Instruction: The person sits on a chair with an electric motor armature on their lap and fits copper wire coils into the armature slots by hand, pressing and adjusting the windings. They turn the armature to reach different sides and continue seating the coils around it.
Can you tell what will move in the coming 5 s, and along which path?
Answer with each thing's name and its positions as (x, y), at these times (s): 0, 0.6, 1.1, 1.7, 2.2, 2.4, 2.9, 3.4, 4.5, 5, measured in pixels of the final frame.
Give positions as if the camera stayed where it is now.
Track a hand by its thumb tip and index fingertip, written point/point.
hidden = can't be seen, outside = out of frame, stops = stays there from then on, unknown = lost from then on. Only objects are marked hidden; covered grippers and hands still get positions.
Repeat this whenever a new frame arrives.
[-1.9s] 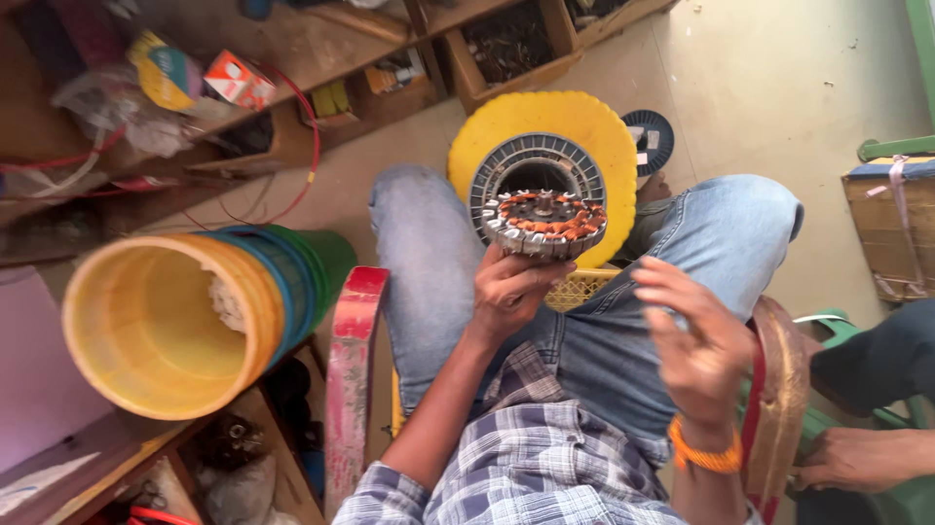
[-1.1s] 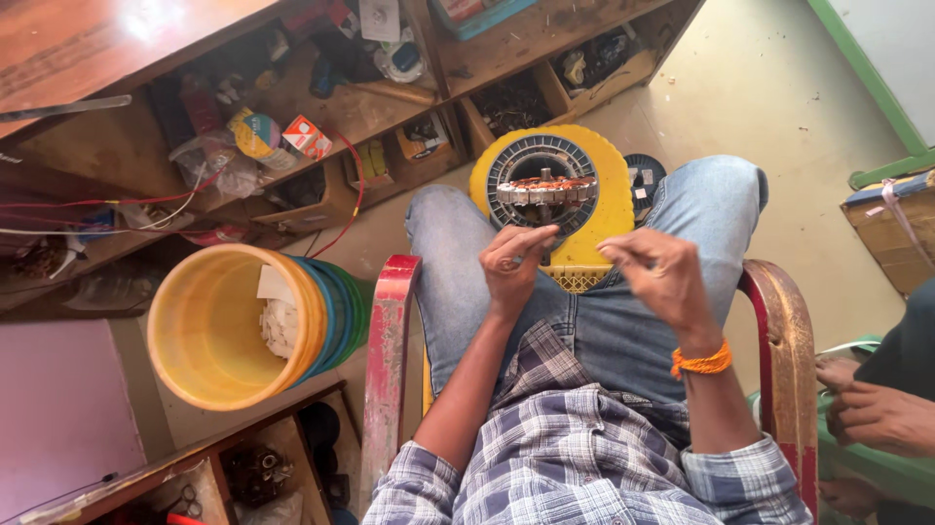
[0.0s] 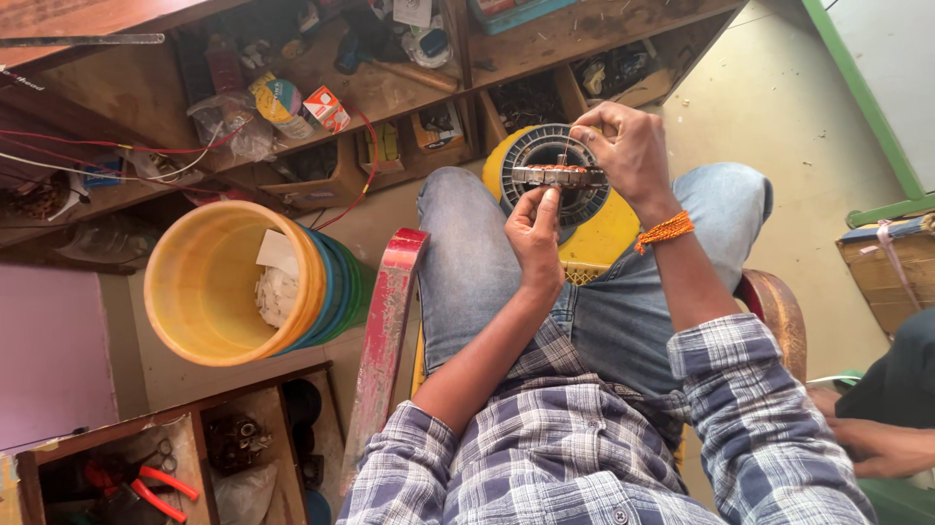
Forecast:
motor armature with copper coils: (558, 176) (556, 176) (561, 173) (566, 174) (568, 178) (567, 178) (572, 178) (563, 175) (563, 209) (555, 229)
left hand: (552, 193)/(557, 192) (546, 193)/(553, 192) (576, 204)/(568, 186) (577, 190)/(576, 133) (567, 197)/(574, 165) (570, 196)/(576, 163) (577, 201)/(597, 180) (571, 196)/(577, 187) (560, 245)/(552, 251) (542, 283)/(528, 291)
right hand: (577, 129)/(581, 125) (566, 129)/(570, 126) (595, 128)/(603, 124) (650, 205)/(646, 199) (638, 214)/(625, 208) (622, 215)/(606, 210) (579, 239)/(570, 227) (620, 233)/(614, 231) (667, 199)/(663, 195) (680, 209)/(673, 208)

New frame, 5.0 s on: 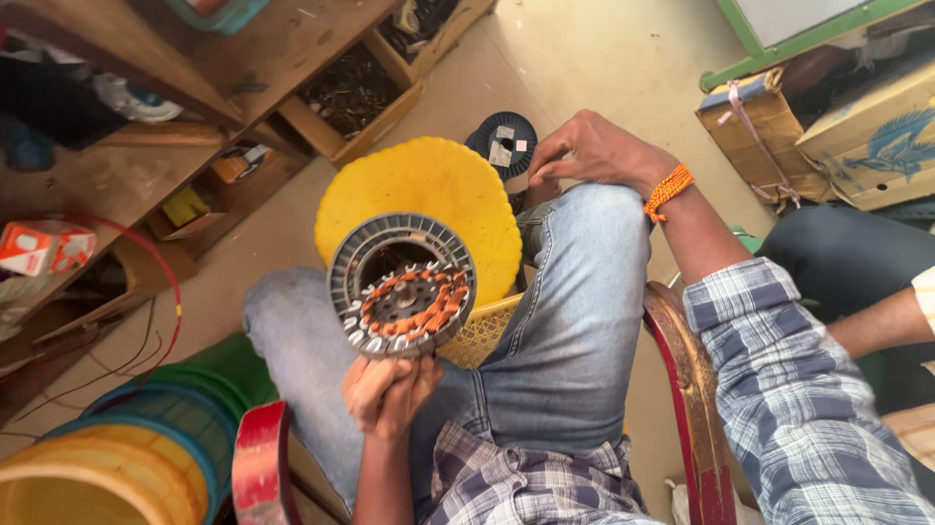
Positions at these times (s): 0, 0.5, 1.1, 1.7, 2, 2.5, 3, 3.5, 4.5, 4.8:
motor armature with copper coils: (409, 308) (403, 332) (411, 356) (417, 300) (409, 296) (409, 296) (409, 296) (409, 296) (408, 287) (414, 281)
left hand: (423, 349)/(412, 364) (420, 396)/(397, 413) (417, 436)/(404, 454) (438, 342)/(429, 357) (440, 326)/(430, 340) (442, 327)/(431, 334) (440, 330)/(432, 341) (444, 324)/(433, 341) (450, 303)/(438, 274) (436, 305)/(415, 283)
right hand: (538, 181)/(531, 178) (543, 195)/(535, 190) (621, 81)/(614, 82) (764, 127)/(742, 127) (663, 164)/(658, 134) (638, 322)/(627, 311) (501, 355)/(491, 345) (479, 345)/(477, 332) (478, 238)/(477, 228) (483, 299)/(481, 292)

